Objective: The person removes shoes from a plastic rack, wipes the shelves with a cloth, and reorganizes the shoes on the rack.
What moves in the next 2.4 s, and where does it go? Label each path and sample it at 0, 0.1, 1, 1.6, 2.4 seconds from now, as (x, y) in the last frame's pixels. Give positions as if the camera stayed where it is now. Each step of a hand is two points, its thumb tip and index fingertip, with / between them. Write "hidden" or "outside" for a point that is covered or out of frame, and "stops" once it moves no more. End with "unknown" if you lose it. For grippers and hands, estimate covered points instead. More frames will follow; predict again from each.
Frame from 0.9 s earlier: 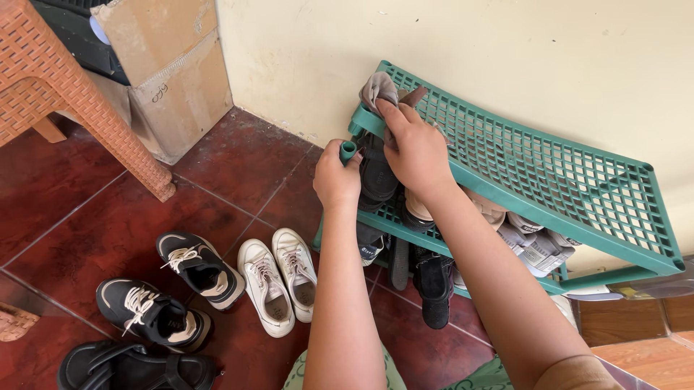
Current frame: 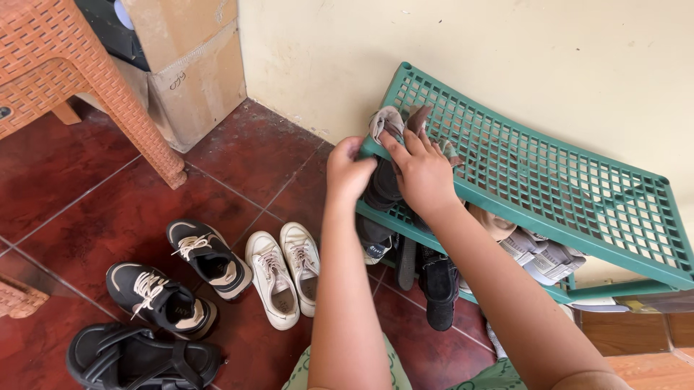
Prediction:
green plastic shoe rack: (531, 184) (532, 183) (507, 172) stops
crumpled grey-brown cloth: (403, 128) (403, 127) (576, 196) (541, 167) (545, 178)
left hand: (375, 152)/(367, 141) (365, 141)/(368, 136) (447, 170)/(440, 149) (417, 179)/(412, 168) (437, 189)/(419, 202)
right hand: (400, 165)/(383, 133) (401, 169)/(384, 132) (567, 218)/(564, 207) (570, 171)/(596, 164) (490, 218)/(479, 225)

